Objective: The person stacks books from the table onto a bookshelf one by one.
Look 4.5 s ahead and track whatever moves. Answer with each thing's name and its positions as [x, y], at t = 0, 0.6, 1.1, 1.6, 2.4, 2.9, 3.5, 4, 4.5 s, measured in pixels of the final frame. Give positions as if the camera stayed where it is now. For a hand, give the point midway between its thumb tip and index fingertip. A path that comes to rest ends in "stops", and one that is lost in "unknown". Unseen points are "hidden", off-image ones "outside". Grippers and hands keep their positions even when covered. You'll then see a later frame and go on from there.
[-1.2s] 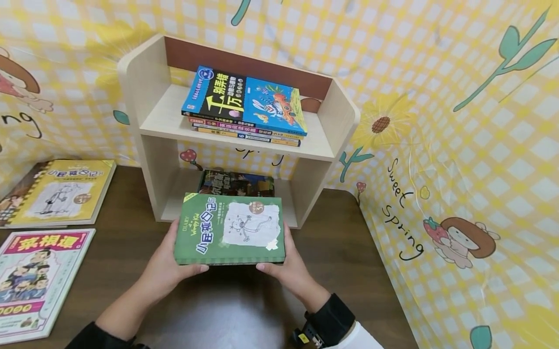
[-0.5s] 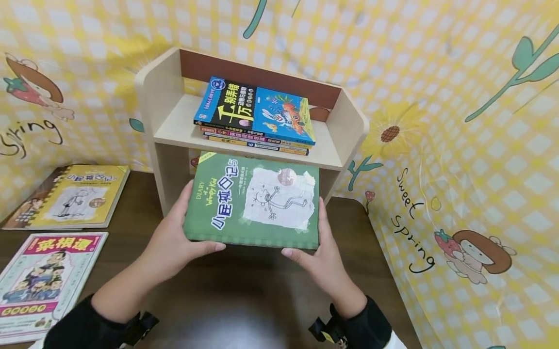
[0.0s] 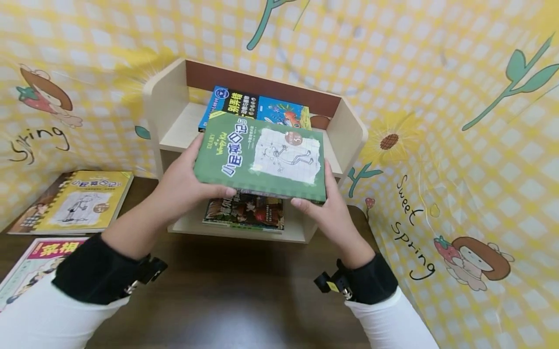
green Wimpy Kid book: [263, 158] [262, 137] [260, 127] [260, 120] stops
left hand: [216, 156] [214, 138] [220, 130] [220, 124] [221, 123] [207, 131] [135, 192] [60, 210] [55, 221]
right hand: [301, 173] [293, 149] [289, 141] [284, 135] [284, 133] [288, 135] [281, 215] [257, 281] [265, 306]

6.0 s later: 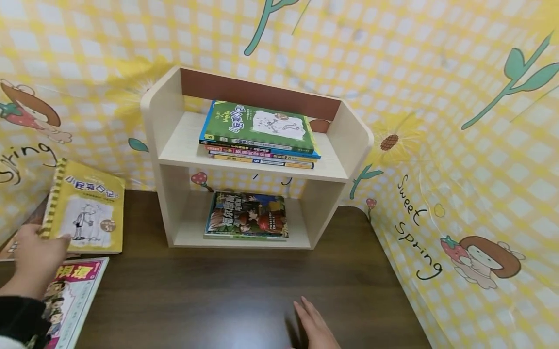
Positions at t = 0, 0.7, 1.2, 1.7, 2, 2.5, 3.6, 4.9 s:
yellow Wimpy Kid book: [86, 208] [61, 267] [176, 281] [234, 269] [242, 265] [248, 266] [257, 292] [252, 262]
left hand: [46, 234] [9, 308] [123, 314] [195, 299] [206, 295] [220, 292] [204, 263] [205, 264]
right hand: [280, 320] [253, 299] [245, 273] [253, 259] [260, 261] [266, 257] [275, 265] [287, 230]

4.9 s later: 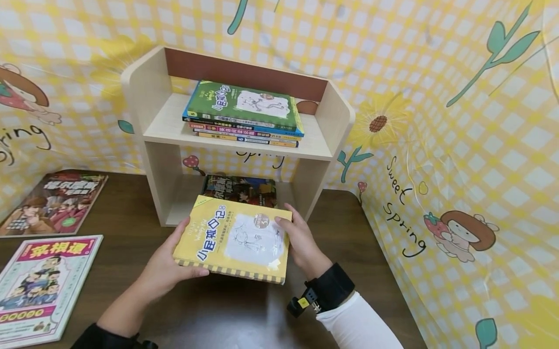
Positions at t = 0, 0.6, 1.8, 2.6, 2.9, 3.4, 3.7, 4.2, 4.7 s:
yellow Wimpy Kid book: [236, 238] [229, 221] [235, 225] [233, 214] [234, 207] [235, 200] [234, 196] [235, 193] [235, 192]
left hand: [192, 241] [190, 229] [202, 230] [206, 220] [208, 214] [209, 205] [209, 202] [207, 199] [209, 197]
right hand: [273, 210] [257, 227] [256, 232] [256, 225] [256, 219] unknown

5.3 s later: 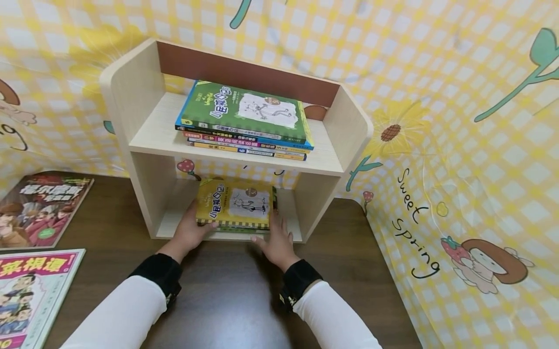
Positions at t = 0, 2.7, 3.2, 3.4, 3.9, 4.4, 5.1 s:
yellow Wimpy Kid book: [234, 205] [236, 218] stops
white and pink cartoon book: [19, 302] hidden [50, 304] [86, 298] [173, 285] [208, 267] [221, 260]
right hand: [254, 222] [276, 305] [276, 304] [276, 303] [266, 298] [248, 271] [249, 264]

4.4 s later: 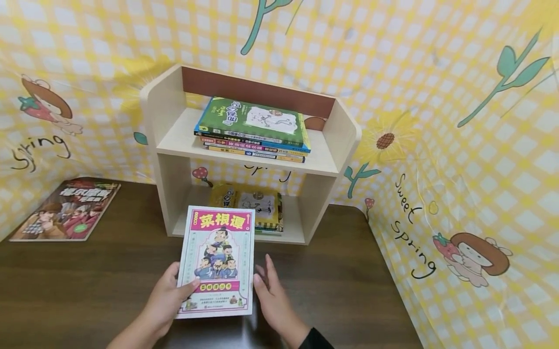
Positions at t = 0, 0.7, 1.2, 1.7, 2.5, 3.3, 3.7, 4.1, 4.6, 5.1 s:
white and pink cartoon book: [218, 262] [229, 255] [236, 263] [238, 275] [242, 281] [242, 268] [240, 265] [232, 250] [234, 241] [236, 234]
left hand: [188, 273] [206, 267] [197, 263] [195, 267] [200, 267] [199, 264] [196, 264] [191, 257] [195, 249] [201, 239]
right hand: [253, 262] [253, 256] [262, 257] [266, 262] [268, 261] [281, 246] [280, 251] [266, 262] [266, 255] [264, 244]

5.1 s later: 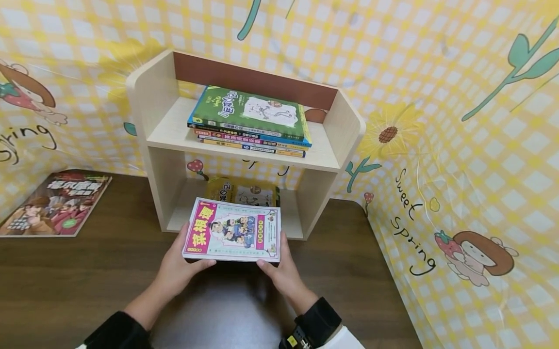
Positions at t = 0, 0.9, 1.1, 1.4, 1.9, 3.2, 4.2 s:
white and pink cartoon book: [232, 231] [232, 225] [233, 221] [234, 215] [237, 207] [239, 200] [236, 201]
left hand: [196, 236] [201, 228] [202, 225] [205, 219] [210, 212] [214, 203] [201, 221]
right hand: [262, 241] [258, 234] [258, 232] [259, 225] [257, 219] [258, 209] [256, 229]

